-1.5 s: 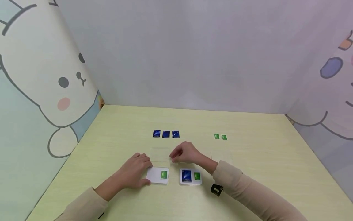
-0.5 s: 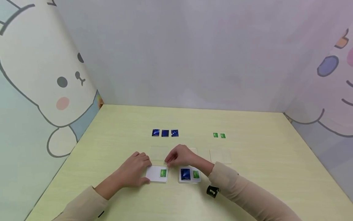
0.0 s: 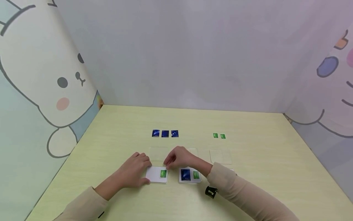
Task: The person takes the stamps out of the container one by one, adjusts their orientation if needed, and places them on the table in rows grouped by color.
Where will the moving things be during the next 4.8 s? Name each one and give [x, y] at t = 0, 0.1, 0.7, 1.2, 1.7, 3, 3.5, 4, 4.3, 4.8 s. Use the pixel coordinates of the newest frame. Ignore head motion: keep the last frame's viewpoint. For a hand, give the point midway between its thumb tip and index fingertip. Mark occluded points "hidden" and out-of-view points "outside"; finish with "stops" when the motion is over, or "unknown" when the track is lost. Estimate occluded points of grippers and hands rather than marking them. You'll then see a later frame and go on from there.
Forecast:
right hand: [165, 169] [165, 170] [164, 172] [162, 174] [161, 176] [161, 173] [162, 173] [162, 172] stops

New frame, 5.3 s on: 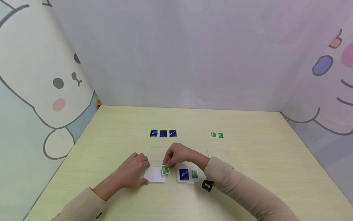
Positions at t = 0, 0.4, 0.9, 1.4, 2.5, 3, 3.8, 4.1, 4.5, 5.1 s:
small green stamp: [165, 169] [168, 166] [174, 162] [180, 160] [190, 156] [193, 154] [196, 152] [198, 151] [198, 150] [200, 147]
right hand: [164, 169] [168, 165] [173, 161] [180, 159] [190, 154] [194, 153] [197, 151] [199, 150] [200, 148] [201, 146]

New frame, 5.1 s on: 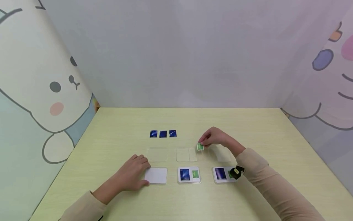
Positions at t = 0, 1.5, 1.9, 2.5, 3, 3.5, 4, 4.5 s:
small green stamp: [200, 147] [204, 137] [204, 136] [204, 135] [205, 135] stops
right hand: [201, 145] [205, 136] [205, 135] [206, 133] stops

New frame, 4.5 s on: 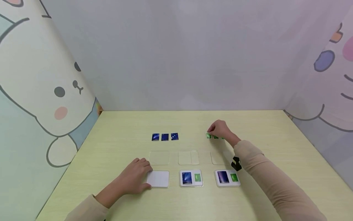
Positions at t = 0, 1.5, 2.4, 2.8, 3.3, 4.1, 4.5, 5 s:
right hand: [210, 134] [213, 140] [211, 154] [211, 160] [210, 164] [203, 173] [200, 177] [196, 181]

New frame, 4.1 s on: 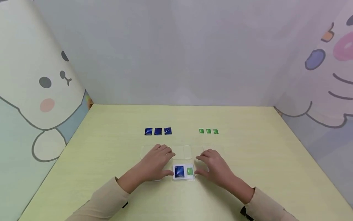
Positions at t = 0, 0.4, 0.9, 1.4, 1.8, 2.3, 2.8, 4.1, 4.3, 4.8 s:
left hand: [174, 167] [176, 170] [178, 174] stops
right hand: [196, 168] [192, 172] [189, 176] stops

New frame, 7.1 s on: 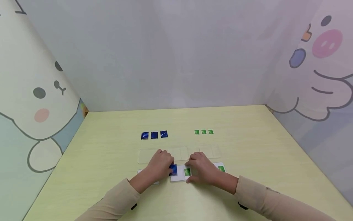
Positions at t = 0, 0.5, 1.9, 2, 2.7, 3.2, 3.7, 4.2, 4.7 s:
dark blue stamp: [173, 170] [172, 172] [161, 168] [160, 166] [155, 163] [151, 163] [148, 163] [146, 163] [144, 162]
left hand: [172, 171] [172, 171] [159, 166] [158, 165] [153, 161] [148, 161] [145, 162] [143, 162] [141, 161]

